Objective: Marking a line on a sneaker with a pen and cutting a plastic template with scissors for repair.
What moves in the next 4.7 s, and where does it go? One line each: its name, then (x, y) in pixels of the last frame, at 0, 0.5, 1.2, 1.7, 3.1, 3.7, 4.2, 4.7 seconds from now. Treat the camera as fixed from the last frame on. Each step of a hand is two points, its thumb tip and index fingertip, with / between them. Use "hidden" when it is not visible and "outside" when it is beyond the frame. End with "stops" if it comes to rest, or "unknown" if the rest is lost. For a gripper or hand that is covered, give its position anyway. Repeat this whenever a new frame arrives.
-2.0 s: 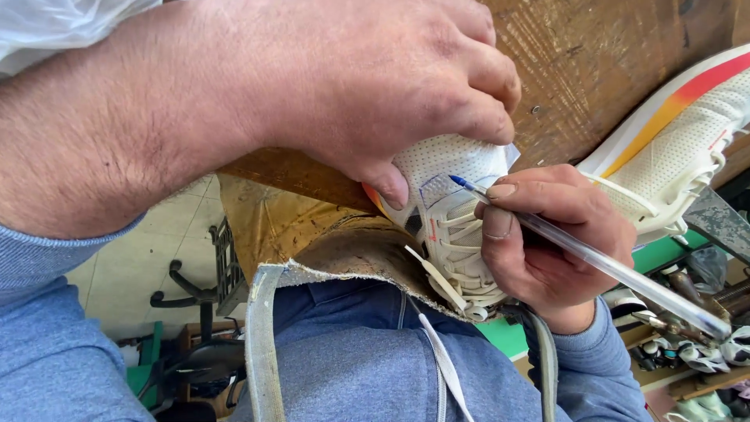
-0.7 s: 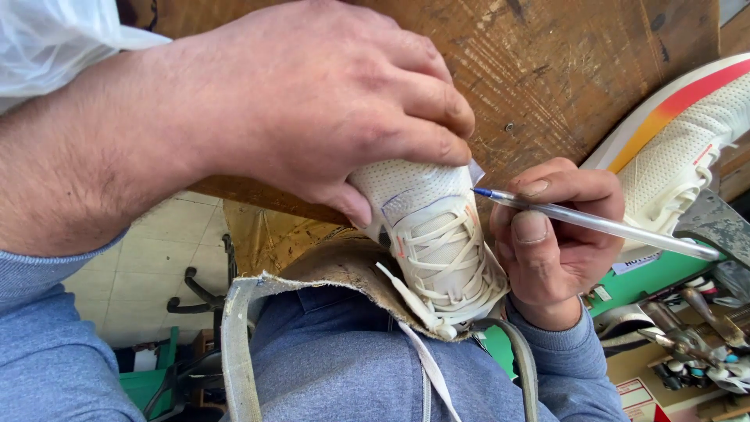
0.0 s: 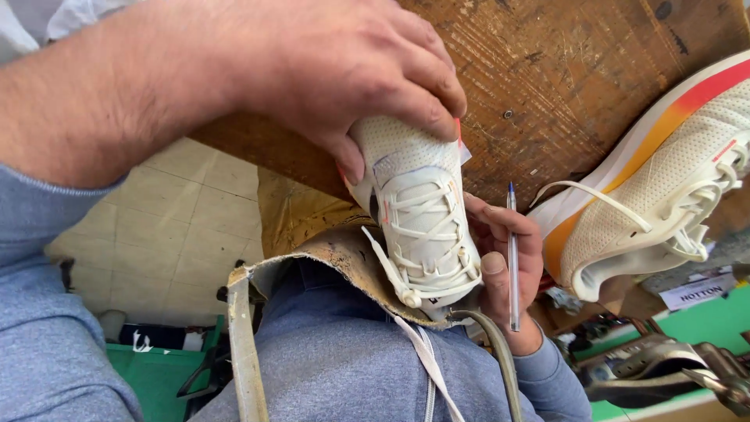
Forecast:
white sneaker with orange-red sole: (416, 199) (398, 197) (405, 195) (406, 192) (411, 189) (411, 191) (403, 190) (411, 188)
clear blue ballpoint pen: (513, 258) (463, 279) (573, 175) (564, 183) (558, 177) (554, 177) (549, 174) (555, 177)
left hand: (353, 181)/(457, 139) (346, 163)/(458, 159) (351, 154)/(453, 155) (346, 156)/(454, 152) (351, 154)/(462, 156) (347, 164)/(460, 154) (343, 156)/(459, 160) (353, 162)/(460, 154)
right hand: (488, 262)/(493, 217) (455, 274)/(453, 243) (545, 184)/(517, 179) (486, 187)/(489, 177) (478, 179)/(469, 174) (478, 178)/(467, 171) stops

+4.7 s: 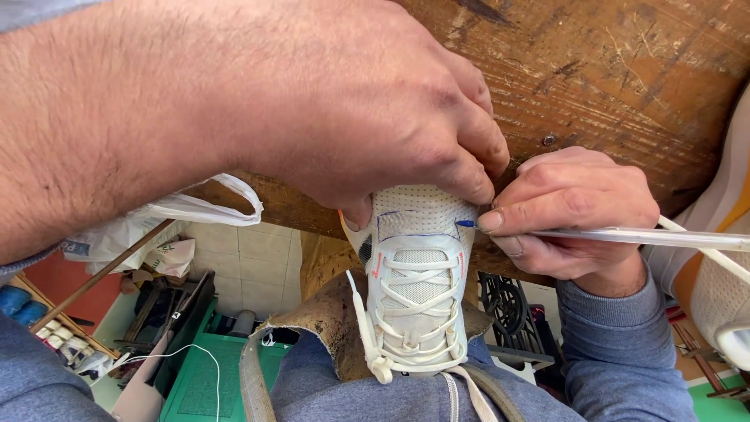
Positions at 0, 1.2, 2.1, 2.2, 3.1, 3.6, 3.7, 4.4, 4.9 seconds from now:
white sneaker with orange-red sole: (416, 256) (420, 256) (411, 248) (410, 249) (430, 270) (466, 286) (476, 280) (438, 259) (426, 250)
clear blue ballpoint pen: (615, 234) (611, 234) (616, 227) (615, 226) (548, 395) (665, 405) outside (510, 370) (490, 350)
clear plastic template: (422, 215) (425, 215) (424, 206) (424, 205) (422, 190) (405, 222) (416, 216) (423, 211) (415, 210)
left hand: (349, 231)/(475, 209) (359, 215)/(477, 206) (354, 215)/(458, 195) (353, 217)/(461, 197) (353, 227)/(476, 173) (381, 267)/(428, 184) (385, 262)/(433, 173) (387, 262)/(438, 164) (380, 256)/(416, 168)
right hand: (497, 232)/(488, 222) (500, 227)/(491, 217) (512, 221)/(507, 206) (505, 218)/(506, 202) (501, 358)/(513, 313) (629, 348)/(594, 318) (683, 403)/(684, 348) (458, 315)/(475, 292) (451, 291)/(462, 279)

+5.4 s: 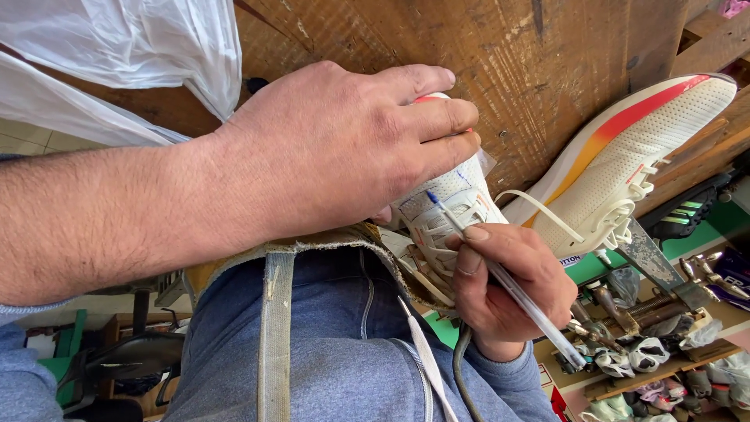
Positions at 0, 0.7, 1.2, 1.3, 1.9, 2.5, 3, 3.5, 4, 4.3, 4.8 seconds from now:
white sneaker with orange-red sole: (448, 211) (457, 204) (460, 199) (461, 200) (470, 194) (470, 190) (470, 187) (469, 188) (464, 223) (450, 229) (424, 217)
clear blue ballpoint pen: (506, 279) (515, 275) (528, 268) (528, 269) (535, 258) (540, 252) (548, 242) (546, 243) (623, 269) (537, 284) (522, 294)
clear plastic template: (441, 183) (445, 182) (445, 183) (446, 182) (453, 180) (453, 177) (453, 174) (452, 176) (432, 179) (432, 177) (435, 165)
left hand: (385, 210)/(462, 146) (383, 215)/(471, 134) (393, 206)/(477, 135) (392, 207)/(478, 134) (416, 157)/(479, 129) (415, 143)/(480, 126) (422, 149)/(480, 127) (423, 151)/(480, 128) (364, 226)/(471, 141) (368, 219)/(474, 149) (368, 186)/(478, 158)
right hand: (475, 243)/(476, 235) (479, 247)/(478, 231) (493, 235)/(495, 223) (490, 237)/(495, 225) (498, 232)/(502, 216) (502, 226)/(499, 210) (511, 218)/(511, 205) (509, 219)/(510, 206) (615, 270)/(612, 233) (487, 312)/(520, 242) (489, 329)/(505, 257)

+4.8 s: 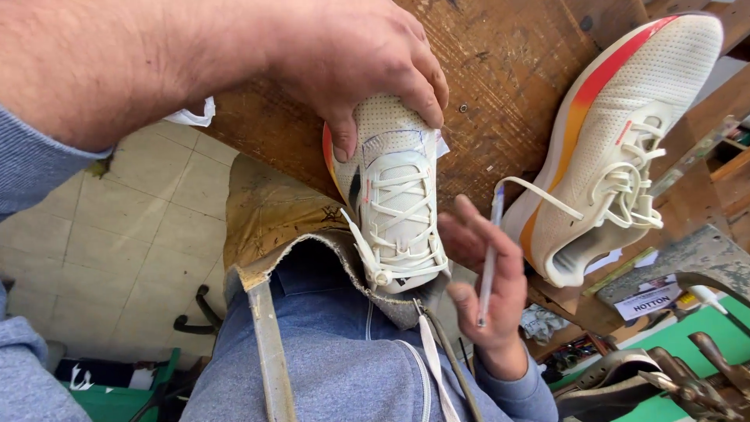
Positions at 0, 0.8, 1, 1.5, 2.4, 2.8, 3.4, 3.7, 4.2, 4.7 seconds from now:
clear blue ballpoint pen: (490, 256) (472, 201) (472, 201) (477, 199) (529, 119) (527, 122) (538, 121) (522, 168) (473, 203) (469, 202)
left hand: (337, 157)/(438, 126) (338, 170)/(445, 124) (338, 166)/(445, 120) (341, 163)/(436, 127) (338, 167)/(440, 124) (339, 170)/(437, 124) (345, 172)/(437, 124) (340, 168)/(440, 129) (349, 157)/(447, 122) (347, 152)/(449, 109)
right hand: (450, 291)/(473, 220) (456, 249)/(446, 179) (455, 243)/(445, 179) (452, 237)/(453, 180) (482, 126)/(471, 126) (479, 133)/(467, 138) (501, 136)/(491, 137) (504, 158)/(502, 154) (457, 201)/(454, 174) (452, 197)/(452, 174)

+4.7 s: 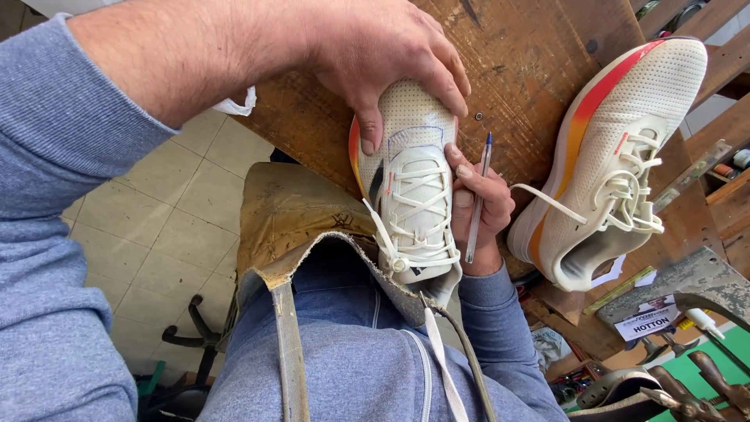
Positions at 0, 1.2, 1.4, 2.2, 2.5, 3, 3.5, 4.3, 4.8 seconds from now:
clear plastic template: (416, 131) (421, 141) (425, 144) (427, 161) (428, 162) (427, 165) (418, 153) (411, 143) (412, 123)
left hand: (370, 150)/(463, 116) (369, 157)/(461, 122) (368, 155)/(458, 121) (362, 159)/(433, 123) (364, 161)/(434, 124) (361, 160)/(433, 126) (358, 164)/(441, 124) (358, 164)/(442, 121) (361, 137)/(471, 63)
right hand: (464, 193)/(464, 174) (465, 182)/(470, 177) (466, 179)/(474, 177) (474, 194)/(475, 193) (474, 194)/(475, 191) (471, 197)/(478, 205) (453, 173)/(457, 187) (452, 177)/(452, 177) (454, 172)/(457, 169)

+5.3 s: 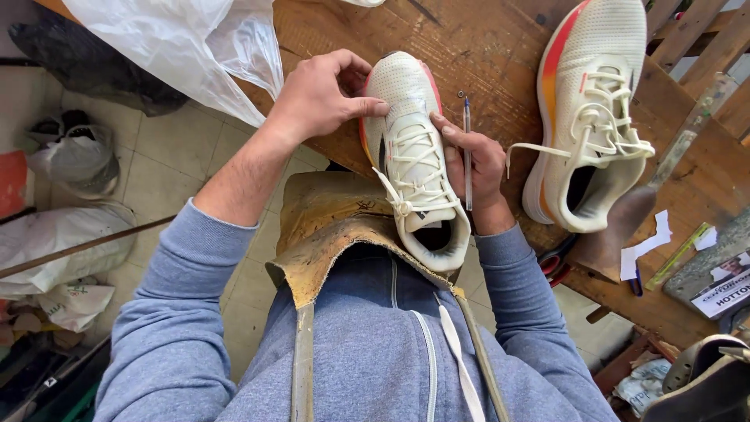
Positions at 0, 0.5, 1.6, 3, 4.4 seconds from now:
white sneaker with orange-red sole: (412, 158) (410, 163) (413, 202) (456, 114) (421, 115)
clear blue ballpoint pen: (468, 155) (483, 208) (462, 260) (467, 150) (423, 254)
clear plastic template: (401, 88) (386, 84) hidden (321, 131) (310, 137)
white plastic bag: (187, 35) (187, 35) (187, 35) (187, 35) (69, 268)
left hand: (390, 113)/(371, 77) (368, 88)/(364, 75) (263, 218)/(300, 199) (314, 90)/(320, 89) outside/(1, 195)
right hand: (449, 146)/(446, 137) (442, 226)/(455, 180) (403, 249)/(436, 198) (433, 130)/(468, 118) (307, 273)/(344, 170)

